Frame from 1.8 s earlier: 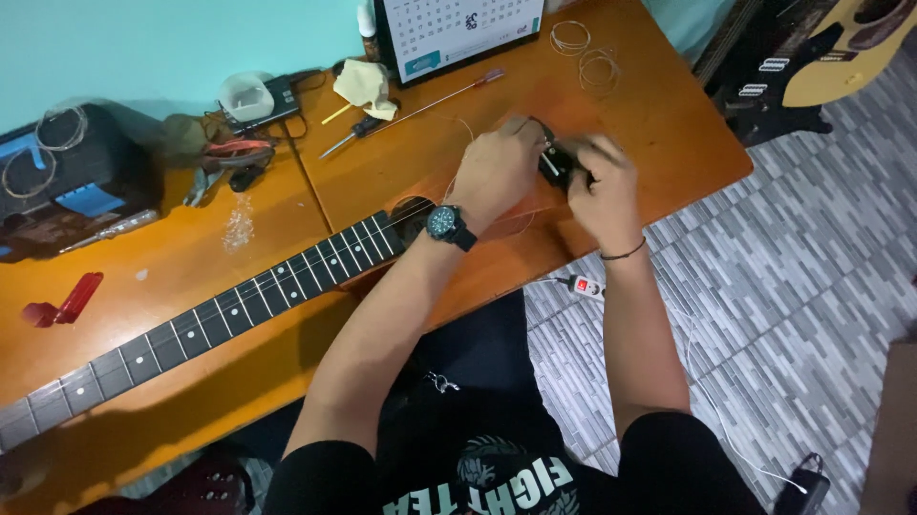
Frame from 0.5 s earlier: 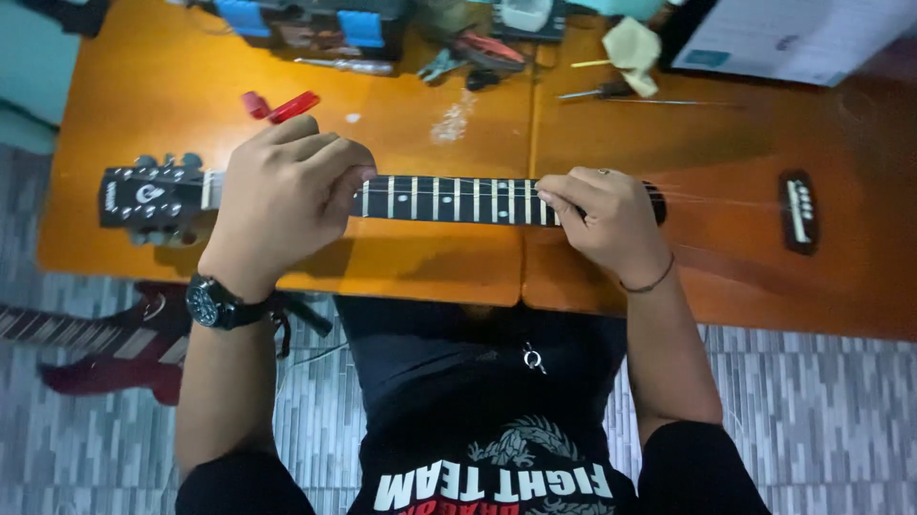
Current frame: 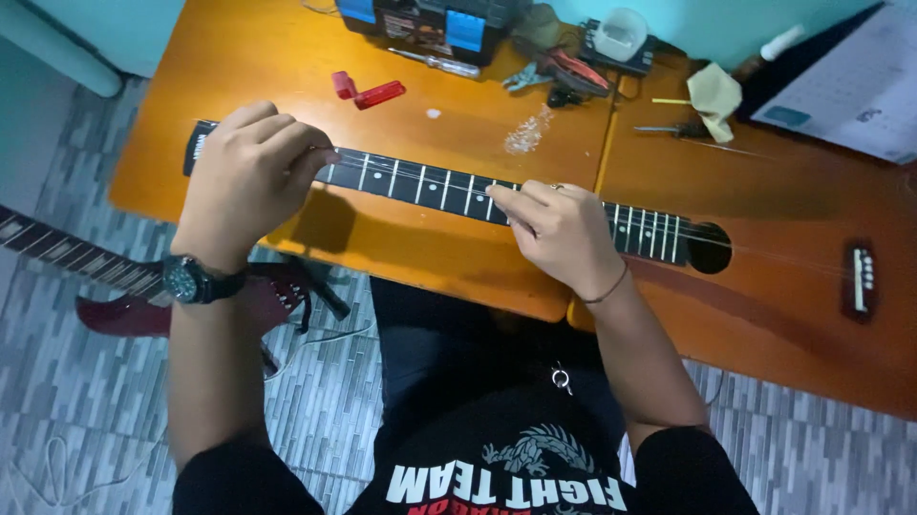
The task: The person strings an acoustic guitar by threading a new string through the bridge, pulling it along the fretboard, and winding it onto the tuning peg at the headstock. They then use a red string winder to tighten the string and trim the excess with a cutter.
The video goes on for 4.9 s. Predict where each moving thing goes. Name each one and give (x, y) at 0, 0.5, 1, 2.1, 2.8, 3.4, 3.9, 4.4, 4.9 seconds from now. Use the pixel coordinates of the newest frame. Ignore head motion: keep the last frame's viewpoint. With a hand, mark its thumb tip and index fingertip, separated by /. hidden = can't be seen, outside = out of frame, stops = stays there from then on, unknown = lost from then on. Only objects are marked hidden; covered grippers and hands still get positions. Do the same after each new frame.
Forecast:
thin metal guitar string: (415, 172) (369, 167) (337, 198) (358, 266) (258, 229) (270, 205) (176, 174) (162, 163) (197, 161)
left hand: (327, 150)/(323, 154) (298, 183)/(292, 166) (314, 183)/(311, 177) (354, 255)/(357, 263) (85, 211)/(121, 212) (186, 167)/(192, 168) (139, 167)/(150, 159) (133, 160)/(152, 163) (158, 166)/(165, 168)
right hand: (512, 199)/(487, 195) (435, 160)/(419, 160) (346, 194)/(337, 196) (361, 255)/(377, 281) (328, 234)/(322, 244) (307, 197)/(300, 191) (176, 179)/(184, 170) (161, 158)/(181, 159) (215, 163)/(232, 165)

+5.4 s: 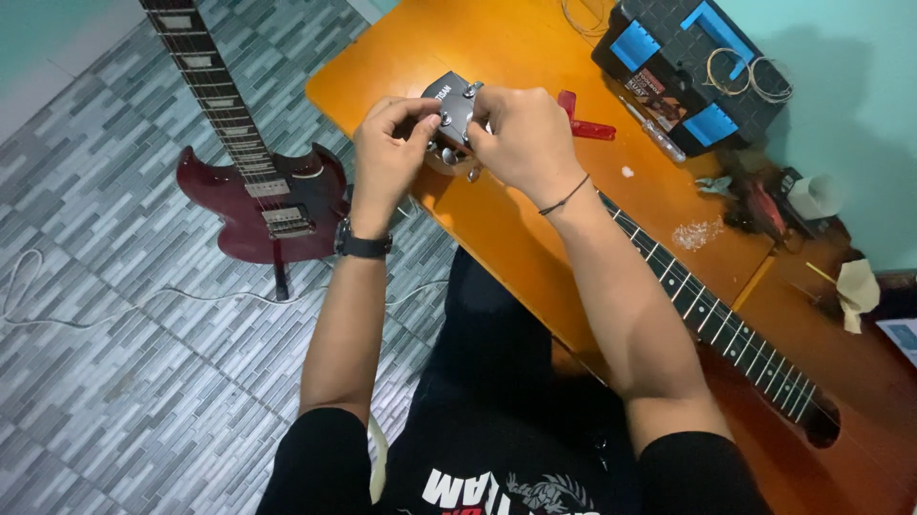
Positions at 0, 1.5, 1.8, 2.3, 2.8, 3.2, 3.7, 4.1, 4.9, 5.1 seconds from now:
left hand: (435, 119)/(439, 106) (440, 118)/(441, 110) (439, 119)/(441, 109) (437, 118)/(439, 118) (435, 118)/(438, 118) (438, 122)/(439, 118) (442, 122)/(438, 112) (447, 134)/(436, 118) (446, 127)/(435, 116) (447, 125)/(436, 116)
right hand: (473, 123)/(483, 128) (468, 143)/(467, 145) (470, 148)/(465, 142) (451, 126)/(463, 147) (461, 120)/(468, 133) (456, 126)/(466, 138) (472, 142)/(474, 155) (470, 132)/(463, 143) stops

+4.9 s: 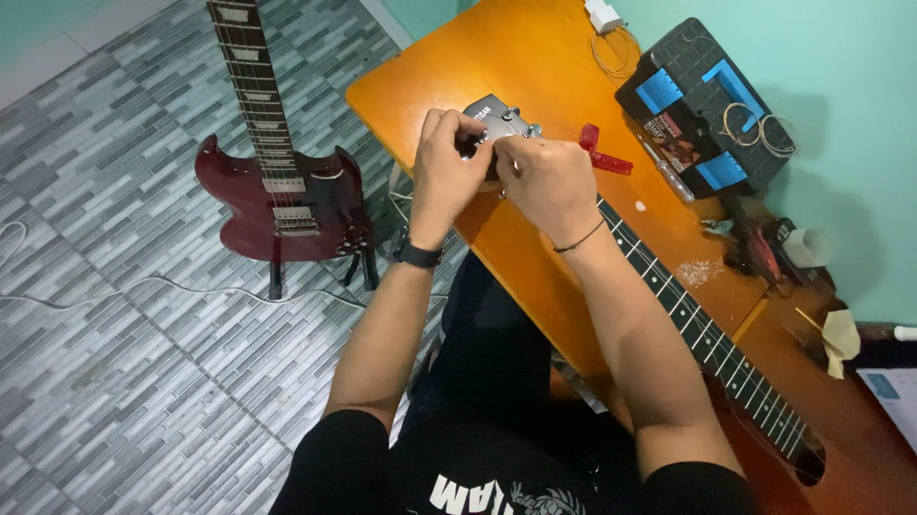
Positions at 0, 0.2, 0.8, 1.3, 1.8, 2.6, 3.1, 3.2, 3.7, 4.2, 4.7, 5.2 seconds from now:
left hand: (488, 145)/(478, 133) (489, 143)/(480, 133) (486, 144)/(479, 133) (478, 142)/(480, 132) (484, 139)/(480, 133) (481, 139)/(485, 128) (480, 136)/(483, 127) (481, 137)/(484, 128) (481, 138)/(486, 129) (478, 134)/(483, 131) (461, 119)/(461, 129) (462, 122)/(471, 116)
right hand: (506, 153)/(499, 156) (508, 153)/(500, 157) (506, 155)/(505, 162) (497, 152)/(489, 149) (508, 149)/(507, 151) (505, 146)/(507, 144) (507, 144)/(510, 148) (503, 147)/(509, 150) (510, 143)/(511, 144) (494, 139)/(514, 159) (508, 141)/(513, 140) (504, 137)/(511, 147)

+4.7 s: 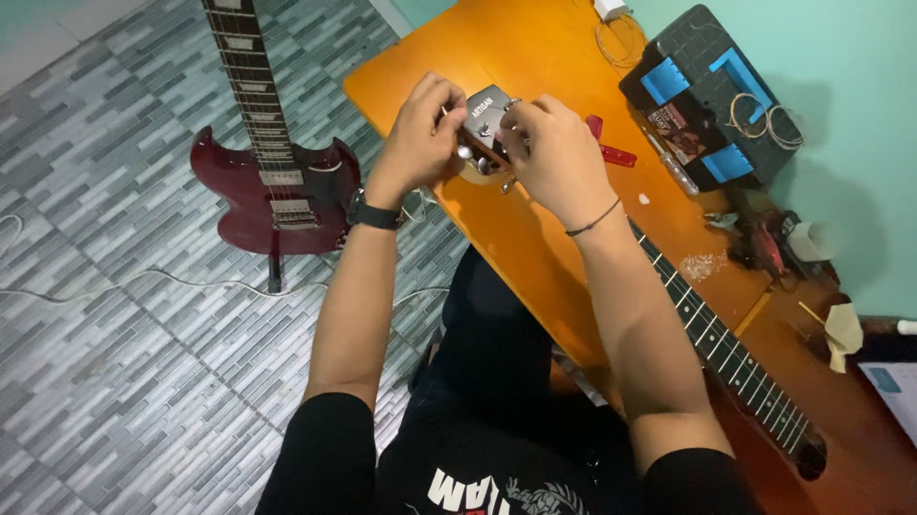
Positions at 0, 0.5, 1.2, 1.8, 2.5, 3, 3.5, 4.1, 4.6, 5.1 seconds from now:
brown acoustic guitar: (741, 372) (741, 372) (741, 372) (741, 372) (747, 375) (752, 378) (757, 380) (763, 386) (792, 388) (767, 373)
thin metal guitar string: (487, 129) (489, 132) (492, 134) (526, 146) (554, 169) (557, 167) (555, 167) (551, 169) (555, 173) (559, 170)
left hand: (459, 110)/(458, 120) (459, 113)/(468, 106) (453, 101)/(449, 114) (453, 90)/(449, 105) (460, 70)/(457, 86) (471, 87)/(447, 79) (487, 125)/(457, 99) (479, 122)/(452, 97) (488, 123)/(444, 87) (484, 123)/(450, 92)
right hand: (506, 133)/(512, 132) (503, 128)/(510, 138) (526, 145)/(519, 139) (556, 173)/(549, 168) (597, 210)/(601, 196) (589, 206)/(593, 194) (598, 200)/(596, 189) (594, 218)/(582, 189) (649, 229)/(650, 198) (630, 162)/(632, 130)

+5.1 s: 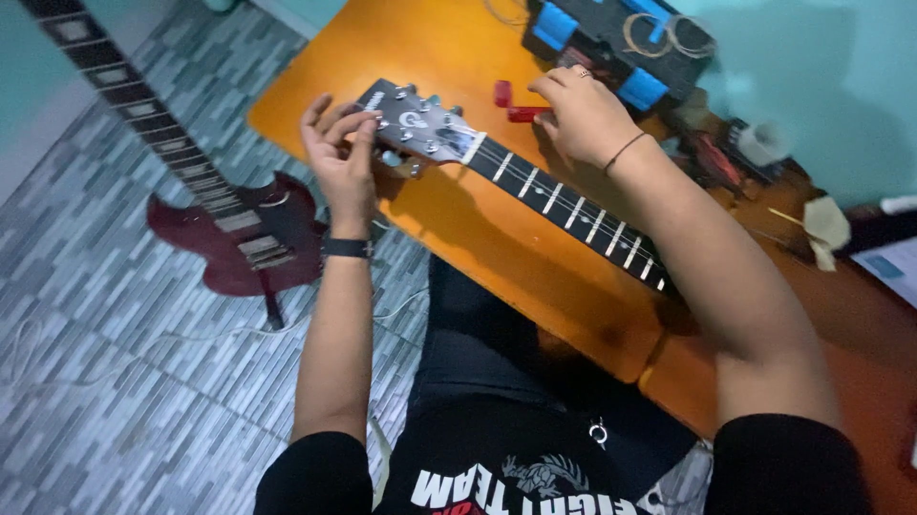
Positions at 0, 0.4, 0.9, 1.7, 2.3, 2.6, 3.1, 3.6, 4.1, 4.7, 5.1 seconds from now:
brown acoustic guitar: (681, 293) (643, 278) (629, 279) (629, 279) (649, 297) (639, 302) (636, 306) (632, 307) (615, 305) (623, 308) (624, 310)
thin metal guitar string: (458, 146) (458, 148) (404, 152) (404, 152) (404, 152) (404, 152) (404, 152) (389, 153) (373, 151) stops
red plastic string winder: (520, 109) (516, 108) (424, 166) (336, 176) (345, 178) (333, 182) (340, 180) (346, 168) (342, 177) (345, 171) (351, 173)
left hand: (370, 120)/(329, 101) (363, 126)/(320, 103) (433, 220)/(338, 171) (335, 175)/(333, 169) (371, 168)/(355, 164) (346, 180)/(340, 172) (343, 176)/(337, 167) (326, 159)/(331, 163) (350, 184)/(345, 182) (365, 188)/(357, 186) (376, 196)/(364, 195)
right hand: (538, 117)/(532, 85) (516, 116)/(517, 116) (447, 164)/(439, 148) (418, 188)/(446, 96) (466, 178)/(458, 98) (453, 191)/(448, 111) (438, 190)/(430, 111) (395, 183)/(379, 119) (394, 168)/(378, 145) stops

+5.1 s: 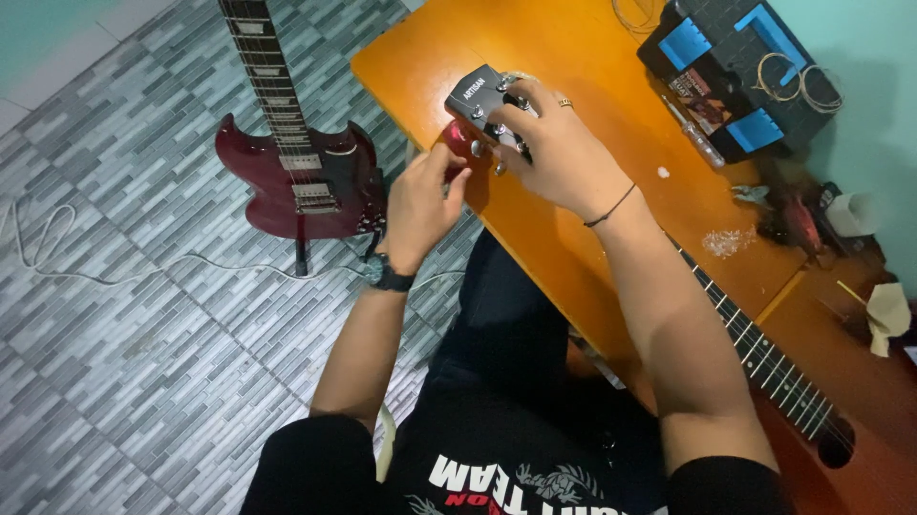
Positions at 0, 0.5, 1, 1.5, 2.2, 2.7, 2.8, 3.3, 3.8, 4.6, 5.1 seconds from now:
brown acoustic guitar: (762, 356) (764, 358) (760, 355) (758, 350) (765, 353) (765, 356) (760, 353) (748, 353) (746, 349) (747, 344) (753, 340)
thin metal guitar string: (507, 130) (511, 128) (508, 128) (507, 126) (513, 127) (498, 115) (484, 112) (455, 103) (461, 101) (468, 103) (472, 102)
red plastic string winder: (454, 145) (446, 147) (456, 148) (455, 131) (447, 126) (457, 143) (456, 142) (458, 150) (451, 142) (447, 140) (443, 134)
left hand: (467, 173)/(457, 169) (440, 160)/(435, 147) (464, 159)/(459, 149) (450, 138)/(449, 134) (431, 117)/(426, 119) (453, 168)/(448, 168) (448, 173)/(448, 168) (434, 202)/(439, 175) (446, 168)/(443, 174) (436, 160)/(431, 156) (423, 136)/(419, 143)
right hand: (499, 147)/(491, 117) (504, 148)/(497, 117) (502, 150)/(499, 117) (502, 147)/(494, 122) (502, 144)/(494, 117) (496, 124)/(492, 97) (483, 118)/(478, 102) (461, 72)/(450, 86) (457, 65)/(461, 73) (456, 64)/(452, 69) (460, 60)/(456, 67)

